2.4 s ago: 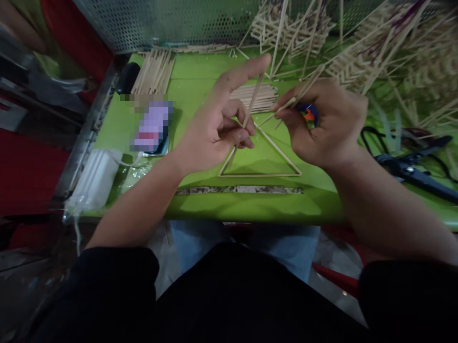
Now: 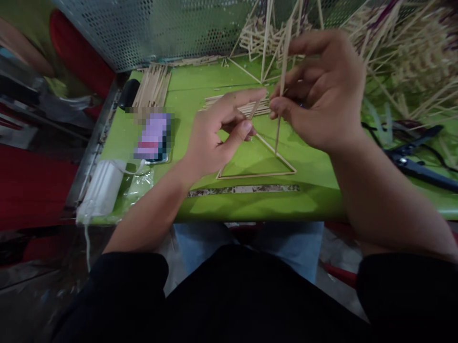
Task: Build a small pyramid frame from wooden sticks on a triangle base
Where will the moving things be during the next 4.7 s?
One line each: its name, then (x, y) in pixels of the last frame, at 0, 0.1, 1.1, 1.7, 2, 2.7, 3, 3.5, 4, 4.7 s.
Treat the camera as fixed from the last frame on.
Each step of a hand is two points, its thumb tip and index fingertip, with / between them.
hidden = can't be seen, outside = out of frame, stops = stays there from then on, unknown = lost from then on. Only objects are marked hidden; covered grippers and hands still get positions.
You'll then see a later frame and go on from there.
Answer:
thin wooden stick: (281, 93) (281, 101) (257, 158) (257, 158) (257, 158) (254, 153) (255, 146) (260, 142) (262, 113) (263, 109)
thin wooden stick: (283, 88) (281, 95) (274, 122) (283, 105) (321, 144) hidden hidden hidden (285, 101) (287, 96)
left hand: (251, 128)/(267, 91) (251, 128)/(267, 91) (255, 128)/(267, 88) (253, 135)/(265, 92) (247, 131)/(258, 91) (246, 131)/(257, 89) (243, 119)/(258, 89) (245, 122)/(255, 92) (250, 121)/(261, 89) (254, 121)/(275, 97)
right hand: (264, 109)/(283, 55) (267, 121)/(282, 38) (268, 131)/(259, 78) (278, 124)/(272, 120) (274, 182)/(256, 187) (260, 178)/(264, 184) (258, 168)/(262, 171) (254, 156)/(254, 156) (253, 115)/(261, 113) (251, 111)/(267, 109)

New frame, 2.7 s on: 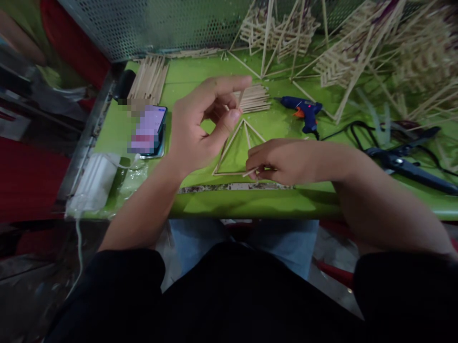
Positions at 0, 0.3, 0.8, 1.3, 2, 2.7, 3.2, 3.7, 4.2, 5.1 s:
thin wooden stick: (233, 119) (232, 117) (232, 118) (239, 120) (241, 121) stops
thin wooden stick: (249, 149) (249, 141) (254, 136) (257, 106) (259, 102) (258, 105) stops
thin wooden stick: hidden hidden hidden (283, 96) (284, 90) (297, 87) (286, 103) (279, 122) (277, 126) (276, 131)
left hand: (241, 125)/(253, 81) (238, 112)/(254, 80) (241, 116)/(252, 84) (246, 115)/(258, 81) (250, 115)/(272, 90) (247, 124)/(264, 92) (249, 127)/(264, 90) (250, 128)/(268, 92) stops
right hand: (256, 175)/(259, 181) (254, 165)/(258, 168) (250, 152)/(250, 153) (249, 109)/(258, 108) (247, 105)/(265, 103) (290, 64)/(281, 92) (280, 77)/(288, 103) (268, 112)/(279, 119) (269, 120)/(277, 126) (267, 124)/(272, 130)

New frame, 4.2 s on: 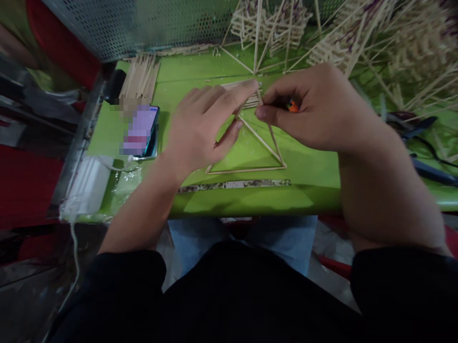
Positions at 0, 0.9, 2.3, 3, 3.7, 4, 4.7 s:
thin wooden stick: (268, 122) (267, 127) (266, 137) (267, 142) (275, 117) (273, 118) (273, 124)
right hand: (260, 116)/(268, 121) (258, 120)/(263, 126) (257, 116)/(261, 120) (253, 132)/(257, 123) (260, 97)/(268, 106) (258, 99)/(265, 105) (257, 102)/(268, 110)

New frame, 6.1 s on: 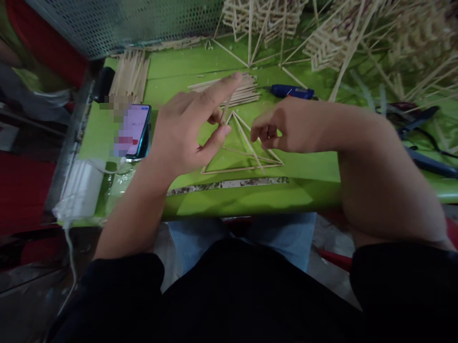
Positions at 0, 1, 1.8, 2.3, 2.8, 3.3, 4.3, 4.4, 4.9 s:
thin wooden stick: (224, 119) (223, 117) (223, 118) (220, 126) (221, 115) (219, 117) (219, 124) (218, 124) (219, 129)
blue hot glue gun: (295, 93) (295, 93) (295, 93) (295, 93) (295, 93) (295, 93) (295, 86) (316, 51) (338, 19)
left hand: (226, 130)/(238, 76) (225, 130)/(234, 77) (227, 132)/(245, 80) (225, 133)/(237, 86) (222, 131)/(241, 72) (221, 131)/(238, 74) (227, 131)/(220, 75) (228, 132)/(222, 84) (228, 134)/(220, 130)
right hand: (268, 144)/(256, 147) (270, 159)/(271, 156) (270, 155)/(269, 150) (277, 167)/(262, 153) (283, 167)/(270, 164) (282, 166)/(271, 161) (291, 100)/(319, 100) (306, 80)/(336, 80) (307, 80)/(294, 85)

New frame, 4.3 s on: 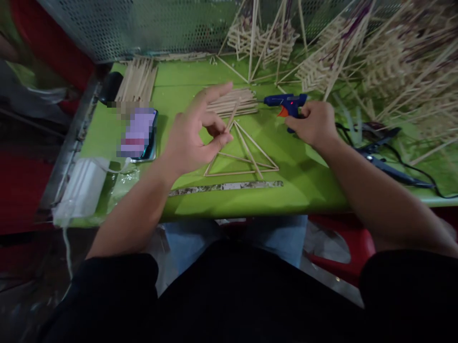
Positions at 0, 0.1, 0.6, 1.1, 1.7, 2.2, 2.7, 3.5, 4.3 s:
blue hot glue gun: (289, 103) (306, 78) (323, 63) (323, 99) (314, 98) (313, 98) (314, 97) (316, 99) (314, 93)
left hand: (233, 138)/(230, 92) (233, 139)/(231, 99) (234, 141)/(226, 136) (236, 142)/(229, 141) stops
right hand: (285, 114)/(308, 116) (298, 99)/(321, 101) (300, 103)/(290, 104) (308, 132)/(291, 146) (300, 130)/(291, 148) (300, 130)/(292, 148) (297, 129)/(292, 148) (298, 132)/(294, 149) (303, 113)/(281, 131)

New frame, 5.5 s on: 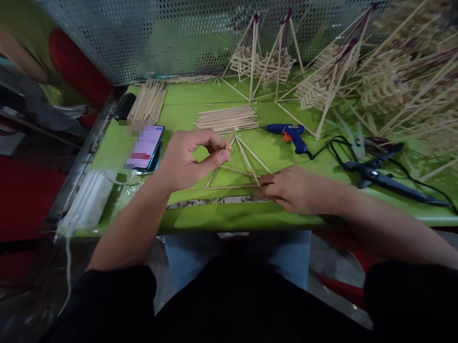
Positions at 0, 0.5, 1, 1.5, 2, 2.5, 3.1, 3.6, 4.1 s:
thin wooden stick: (248, 163) (248, 161) (249, 135) (238, 124) stops
thin wooden stick: (245, 173) (245, 173) (245, 173) (245, 173) (245, 173) (245, 173) (245, 173) (246, 172) (249, 162)
left hand: (231, 154)/(225, 156) (232, 152)/(225, 156) (230, 150)/(225, 154) (231, 145)/(227, 150) (234, 145)/(228, 148) (236, 146)/(227, 147) (236, 145)/(227, 148) stops
right hand: (270, 195)/(255, 200) (266, 185)/(256, 187) (255, 139)/(254, 138) (233, 126)/(234, 126) (232, 125)/(235, 128) (229, 125)/(232, 125) (235, 138)/(244, 137) (241, 168)/(243, 170) (250, 163)/(251, 162)

